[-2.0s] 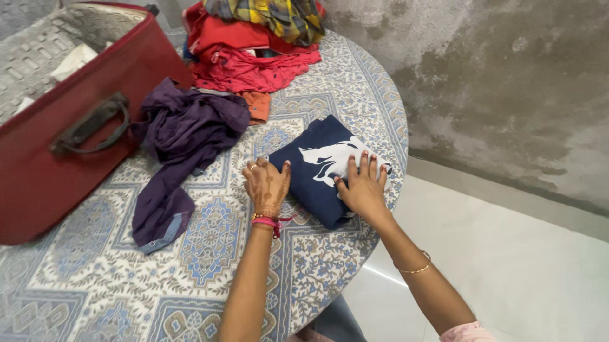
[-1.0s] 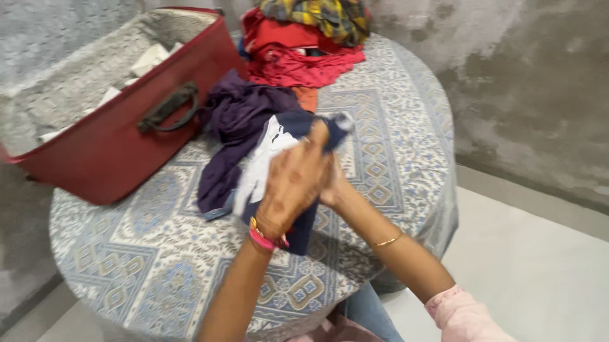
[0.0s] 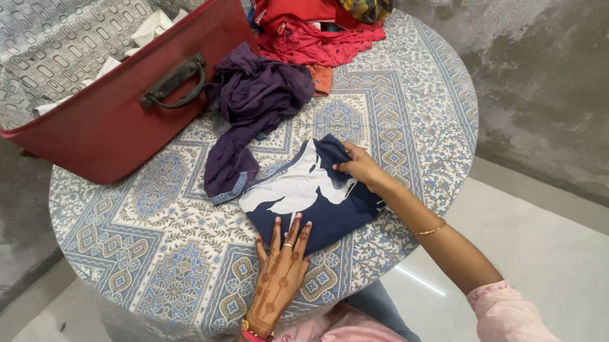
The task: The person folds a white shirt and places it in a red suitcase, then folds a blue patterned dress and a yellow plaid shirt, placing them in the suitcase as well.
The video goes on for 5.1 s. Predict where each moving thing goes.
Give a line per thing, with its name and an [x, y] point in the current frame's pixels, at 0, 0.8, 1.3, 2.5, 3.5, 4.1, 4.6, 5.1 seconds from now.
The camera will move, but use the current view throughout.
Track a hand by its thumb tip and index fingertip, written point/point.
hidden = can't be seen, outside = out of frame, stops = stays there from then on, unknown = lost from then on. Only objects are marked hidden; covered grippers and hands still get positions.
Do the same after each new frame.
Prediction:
left hand: [309, 260]/[305, 224] [257, 201]/[238, 195] [244, 190]/[241, 183] [290, 193]/[274, 169] [339, 248]/[322, 215] [292, 254]/[282, 241] [296, 251]/[288, 226] [295, 258]/[281, 233]
right hand: [334, 169]/[330, 149] [317, 158]/[324, 141] [323, 144]/[324, 135] [318, 172]/[316, 145] [284, 176]/[284, 166] [285, 170]/[286, 161] [286, 169]/[289, 161] [289, 173]/[282, 158]

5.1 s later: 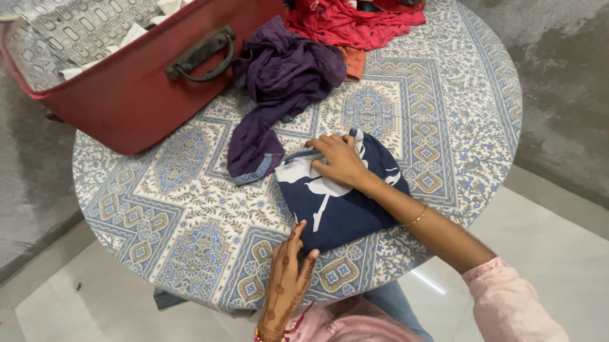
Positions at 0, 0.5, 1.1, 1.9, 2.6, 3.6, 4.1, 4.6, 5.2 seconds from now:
left hand: [317, 252]/[304, 224] [315, 257]/[305, 232] [295, 248]/[289, 230] [342, 188]/[330, 160] [334, 200]/[325, 174] [298, 197]/[279, 193] [304, 205]/[270, 171] [302, 207]/[300, 191] [304, 213]/[304, 198]
right hand: [316, 162]/[310, 146] [283, 168]/[280, 166] [278, 165]/[281, 150] [333, 180]/[333, 148] [339, 194]/[334, 164] [368, 171]/[376, 171] [372, 176]/[378, 141] [368, 178]/[357, 168] [365, 183]/[356, 175]

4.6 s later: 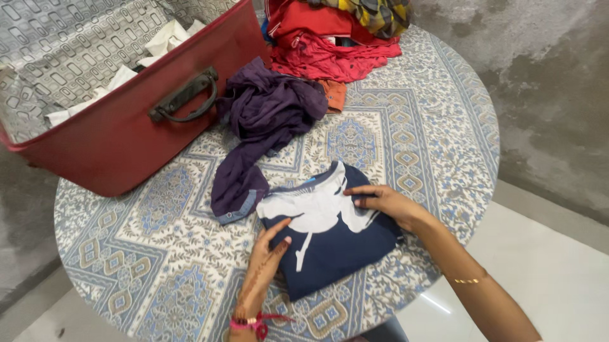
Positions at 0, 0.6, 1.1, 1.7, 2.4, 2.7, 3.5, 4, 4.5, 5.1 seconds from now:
navy T-shirt with white print: [325, 230] [325, 224] [318, 228] [316, 222] [276, 208] [166, 148] [33, 72] [116, 136] [117, 140] [113, 143]
left hand: [292, 238]/[290, 221] [296, 242]/[295, 226] [296, 245]/[297, 230] [299, 253]/[300, 234] [233, 246]/[230, 220] [105, 179]/[108, 158] outside [95, 165]/[91, 150] [82, 167]/[79, 153] [108, 174]/[121, 155]
right hand: [356, 205]/[345, 196] [353, 210]/[345, 202] [359, 228]/[348, 220] [348, 220]/[340, 214] [318, 186]/[307, 174] [223, 123]/[209, 111] [76, 52]/[58, 43] [147, 116]/[123, 110] [168, 126]/[145, 117] [173, 141]/[153, 145]

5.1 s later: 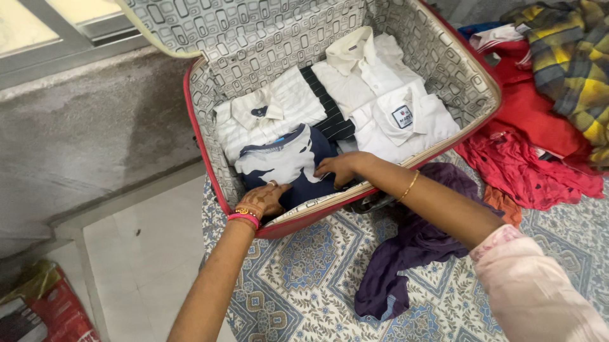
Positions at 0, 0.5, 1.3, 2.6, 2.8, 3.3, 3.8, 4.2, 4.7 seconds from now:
navy T-shirt with white print: [287, 169] [291, 171] [332, 153] [332, 153] [332, 153] [332, 153] [332, 153] hidden hidden
yellow and grey plaid shirt: [569, 66] [569, 66] [569, 66] [547, 84] [563, 84] [552, 120] [524, 166] [490, 228] [437, 253]
left hand: [280, 209]/[290, 184] [280, 197]/[277, 177] [513, 135]/[528, 99] [581, 130]/[603, 112] outside [595, 219]/[579, 216] [587, 333]/[564, 323] outside [402, 333]/[407, 320]
right hand: [339, 189]/[315, 176] [335, 164]/[324, 153] [542, 142]/[565, 110] outside outside [604, 229]/[600, 228] [540, 242]/[583, 228] [511, 298]/[516, 275] outside

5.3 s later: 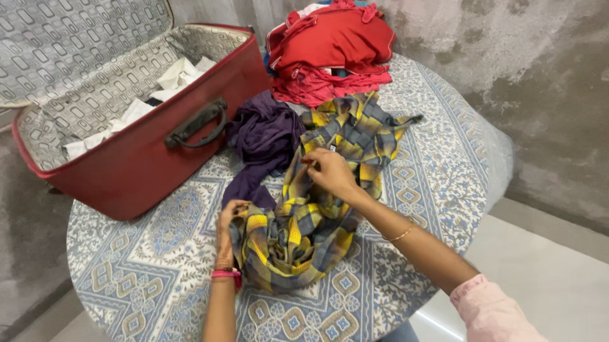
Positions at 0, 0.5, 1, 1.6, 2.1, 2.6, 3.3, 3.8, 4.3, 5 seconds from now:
yellow and grey plaid shirt: [322, 199] [319, 191] [307, 191] [309, 191] [321, 185] [334, 189] [323, 195] [323, 202] [330, 198] [276, 247]
purple shirt: [265, 138] [260, 137] [276, 115] [300, 86] stops
left hand: [234, 203]/[246, 204] [239, 210]/[249, 204] [241, 212]/[245, 206] [235, 215]/[236, 204] [234, 214]/[234, 208] [317, 235]/[302, 218] [329, 274]/[327, 260] [238, 250]/[263, 222] [292, 185]/[291, 167] [150, 268]/[146, 261]
right hand: [311, 170]/[304, 160] [278, 158]/[253, 128] [285, 96]/[279, 87] [304, 121]/[299, 115] [341, 175]/[334, 164] [326, 164]/[315, 161] [267, 274]/[232, 269] [334, 255]/[306, 231] [351, 232]/[341, 210] [344, 216]/[339, 199]

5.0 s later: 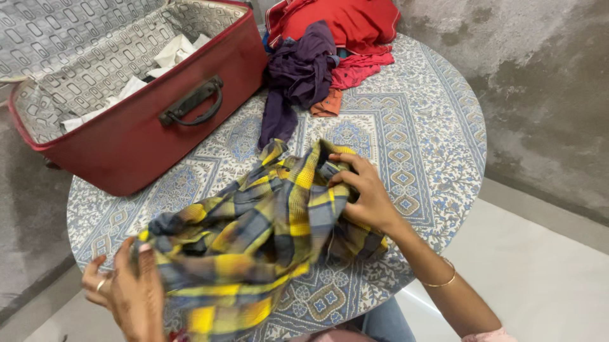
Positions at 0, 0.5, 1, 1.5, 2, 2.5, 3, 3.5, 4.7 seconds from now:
yellow and grey plaid shirt: [266, 233] [276, 234] [277, 255] [275, 255] [269, 238] [253, 156] [249, 186] [252, 195] [285, 228]
left hand: [142, 252]/[139, 246] [268, 203]/[273, 181] [223, 243]/[219, 220] [245, 294]/[241, 288] [154, 233]/[164, 239] [123, 68]/[151, 65] [261, 223]/[254, 207] [253, 251]/[254, 226] [276, 248]/[277, 228]
right hand: [338, 204]/[334, 186] [344, 224]/[336, 209] [338, 204]/[354, 197] [371, 221]/[347, 193] [363, 189]/[339, 169] [296, 52]/[287, 27] [312, 168]/[306, 157] [335, 197]/[325, 195] [389, 162]/[394, 161]

